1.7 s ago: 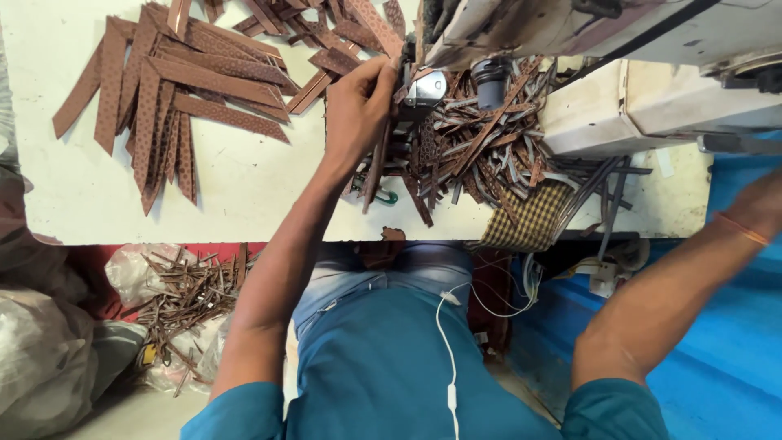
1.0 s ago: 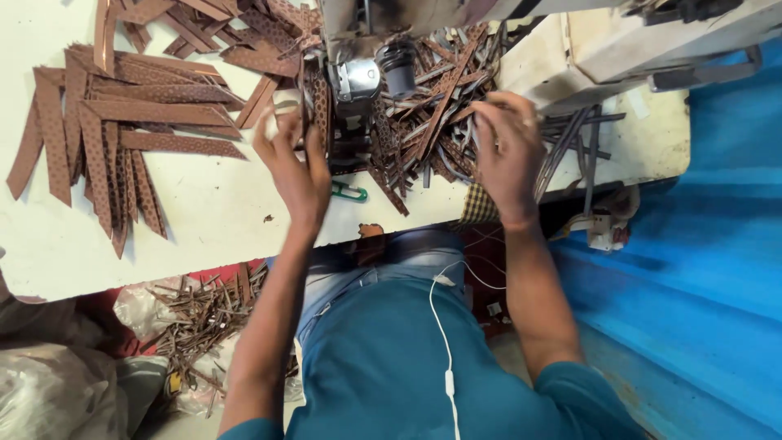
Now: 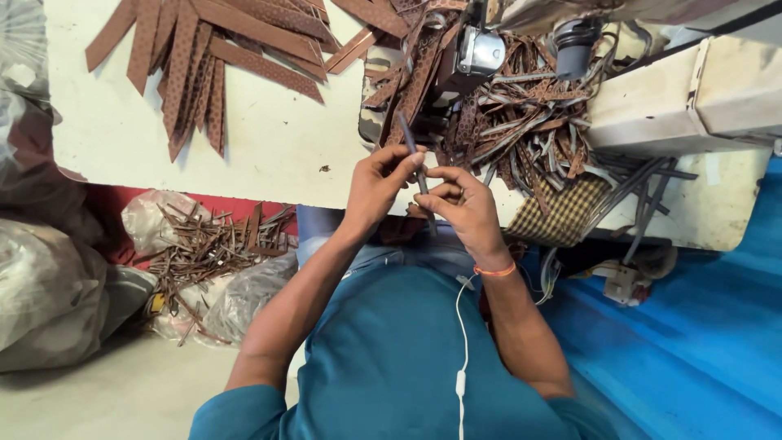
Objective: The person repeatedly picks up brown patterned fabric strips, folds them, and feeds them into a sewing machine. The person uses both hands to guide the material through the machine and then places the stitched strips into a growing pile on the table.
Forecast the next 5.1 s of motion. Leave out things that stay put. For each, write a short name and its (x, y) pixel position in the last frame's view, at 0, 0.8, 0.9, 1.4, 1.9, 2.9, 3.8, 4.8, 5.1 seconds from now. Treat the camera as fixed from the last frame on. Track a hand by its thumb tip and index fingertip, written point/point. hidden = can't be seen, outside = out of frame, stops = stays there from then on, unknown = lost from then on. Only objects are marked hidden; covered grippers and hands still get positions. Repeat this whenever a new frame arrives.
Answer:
brown patterned V-shaped strip: (214, 15) (201, 6) (209, 10) (442, 193) (464, 199) (447, 169) (460, 211) stops
thin gray piping cord: (418, 171) (425, 179) (430, 177) (428, 172) (436, 177) (426, 178) (448, 168) stops
left hand: (417, 160)/(423, 155) (194, 17)/(171, 6) (190, 24)/(172, 17) (405, 171)/(410, 164) (428, 176)/(436, 168) (420, 157)/(420, 148) (439, 202)/(439, 188) (447, 205)/(438, 194) (441, 201)/(433, 192)
right hand: (425, 199)/(426, 177) (428, 193)/(424, 192) (431, 191)/(427, 189) (433, 197)/(430, 186) (434, 197)/(431, 178) (433, 213)/(426, 201) (452, 176)/(449, 166) (456, 167)/(474, 134) (455, 164)/(470, 136)

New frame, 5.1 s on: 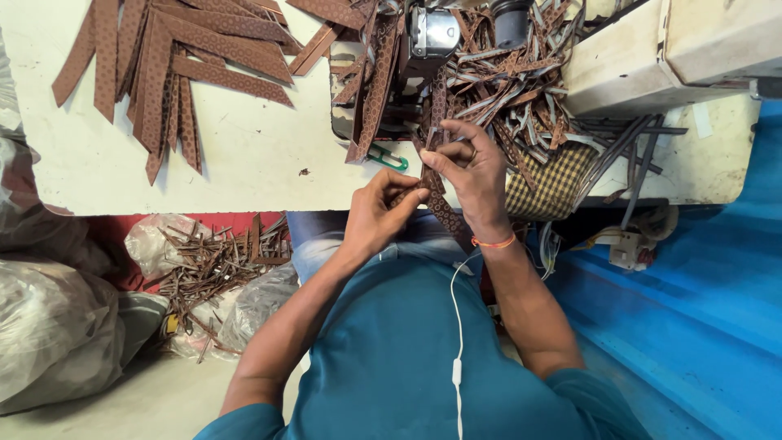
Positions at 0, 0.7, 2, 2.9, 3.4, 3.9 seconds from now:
brown patterned V-shaped strip: (436, 199) (433, 112) (394, 53) (400, 45) (417, 62) (404, 34)
left hand: (423, 194)/(414, 186) (420, 95)/(402, 76) (381, 32)/(391, 24) (389, 32)/outside (419, 81)/(388, 39) (381, 6)/outside
right hand: (430, 156)/(443, 124) (423, 138)/(437, 95) (422, 48)/(420, 37) (435, 69)/(411, 21) (474, 119)/(471, 101) (397, 131)/(396, 96)

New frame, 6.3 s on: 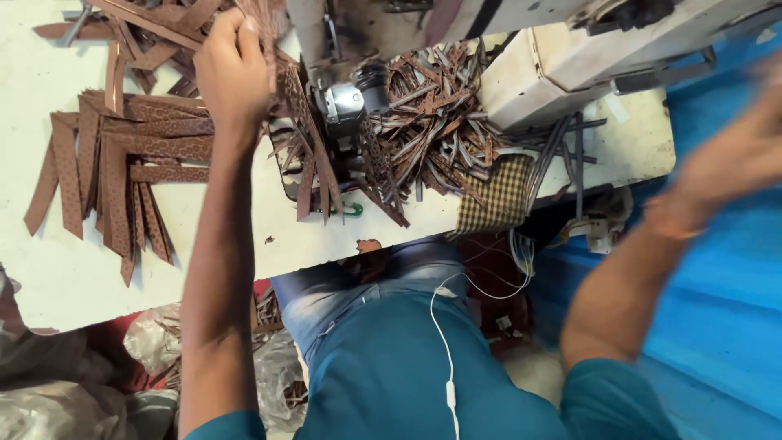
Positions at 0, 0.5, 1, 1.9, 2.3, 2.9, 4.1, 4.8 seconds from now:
brown patterned V-shaped strip: (279, 55) (291, 122) (308, 110) stops
brown patterned V-shaped strip: (127, 144) (127, 144) (127, 144) (127, 144) (127, 144) (127, 144) (117, 139) (354, 222)
thin gray piping cord: hidden hidden hidden hidden hidden (410, 152) (349, 211) (344, 228)
left hand: (249, 23)/(264, 41) (304, 155)/(295, 146) (327, 211)/(316, 192) (336, 215)/(328, 201) (336, 216)/(328, 203) (353, 217)/(349, 202) (112, 154)/(89, 155) (320, 223)/(325, 209)
right hand: (732, 93)/(719, 89) (480, 121)/(473, 105) (459, 87)/(461, 71) (476, 72)/(479, 49) (437, 80)/(434, 65) (402, 153)/(408, 147) (354, 227)/(346, 217) (349, 228)/(338, 219)

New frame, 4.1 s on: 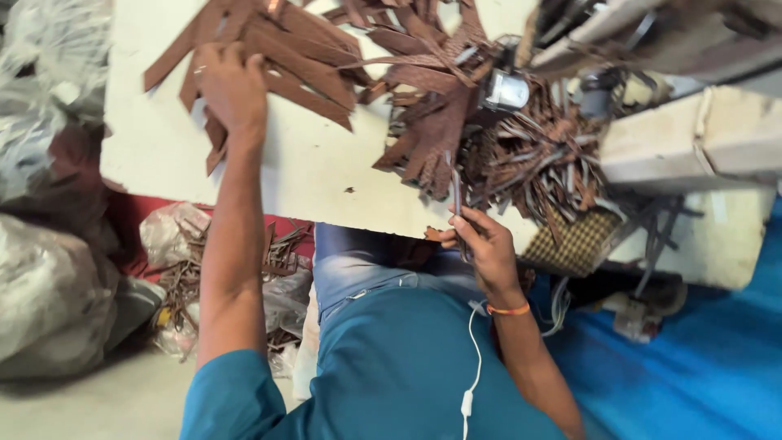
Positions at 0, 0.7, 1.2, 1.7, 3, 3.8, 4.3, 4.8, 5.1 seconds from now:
brown patterned V-shaped strip: (269, 46) (467, 217) (479, 221) (467, 196) (470, 252) (479, 243) (482, 247) (491, 243) (490, 241)
thin gray piping cord: (458, 205) (451, 219) (459, 229) (451, 213) (476, 208) (480, 210) (481, 210) hidden hidden
left hand: (259, 58)/(240, 50) (442, 206)/(446, 194) (452, 206)/(457, 198) (444, 188)/(447, 179) (462, 240)/(468, 214) (463, 229)/(460, 225) (469, 242)/(459, 231) (474, 233)/(469, 224) (468, 224)/(469, 225)
right hand: (458, 222)/(450, 209) (458, 221)/(448, 208) (460, 226)/(453, 211) (455, 239)/(453, 225) (476, 221)/(476, 206) (488, 201)/(505, 183) (488, 196)/(507, 181) (496, 192)/(513, 180) (492, 193)/(506, 182)

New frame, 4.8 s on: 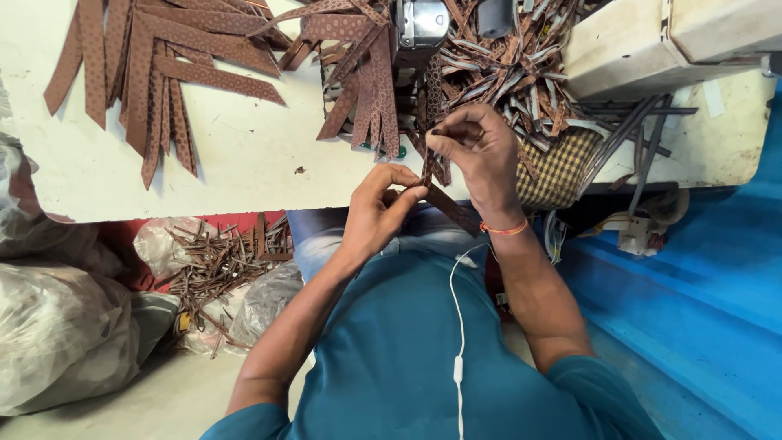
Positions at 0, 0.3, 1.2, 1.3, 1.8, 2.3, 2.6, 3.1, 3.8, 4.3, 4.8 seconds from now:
brown patterned V-shaped strip: (436, 198) (437, 195) (438, 198) (435, 197) (410, 168) (403, 73) (396, 70) (397, 56) (397, 51) (377, 54) (377, 28)
left hand: (419, 189)/(414, 181) (415, 181)/(419, 181) (423, 190)/(419, 180) (421, 188)/(416, 178) (404, 171)/(394, 152) (390, 60)/(369, 31) (383, 49)/(365, 24) (383, 35)/(370, 25) (378, 31)/(368, 17) (368, 25)/(374, 17) (371, 29)/outside
right hand: (434, 139)/(451, 121) (431, 141)/(443, 125) (432, 134)/(449, 117) (434, 133)/(446, 115) (418, 180)/(418, 165) (403, 104)/(400, 45) (393, 92)/(386, 26) (399, 75)/(393, 21) (391, 73)/(389, 16) (389, 57)/(388, 53) (411, 54)/(386, 16)

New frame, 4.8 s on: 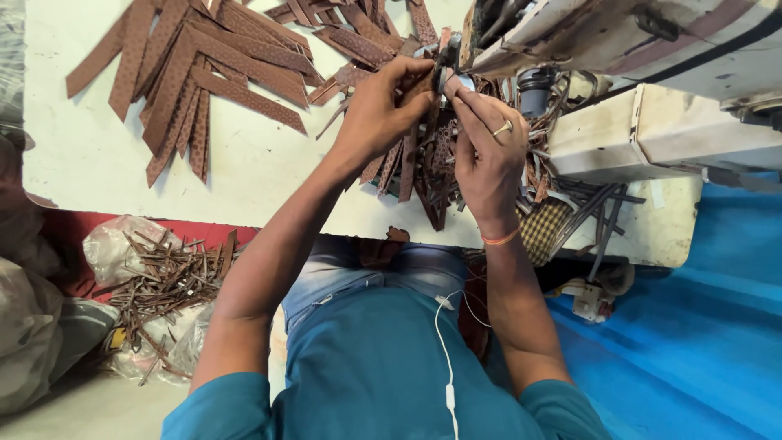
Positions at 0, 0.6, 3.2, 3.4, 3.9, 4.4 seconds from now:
brown patterned V-shaped strip: (437, 98) (428, 98) (408, 92) (427, 76) (404, 71) (414, 87)
left hand: (428, 96)/(429, 62) (423, 98)/(432, 84) (396, 50)/(373, 21) (409, 136)/(398, 96) (379, 83)/(386, 74) (378, 172)/(375, 148)
right hand: (464, 124)/(454, 93) (483, 139)/(485, 123) unknown

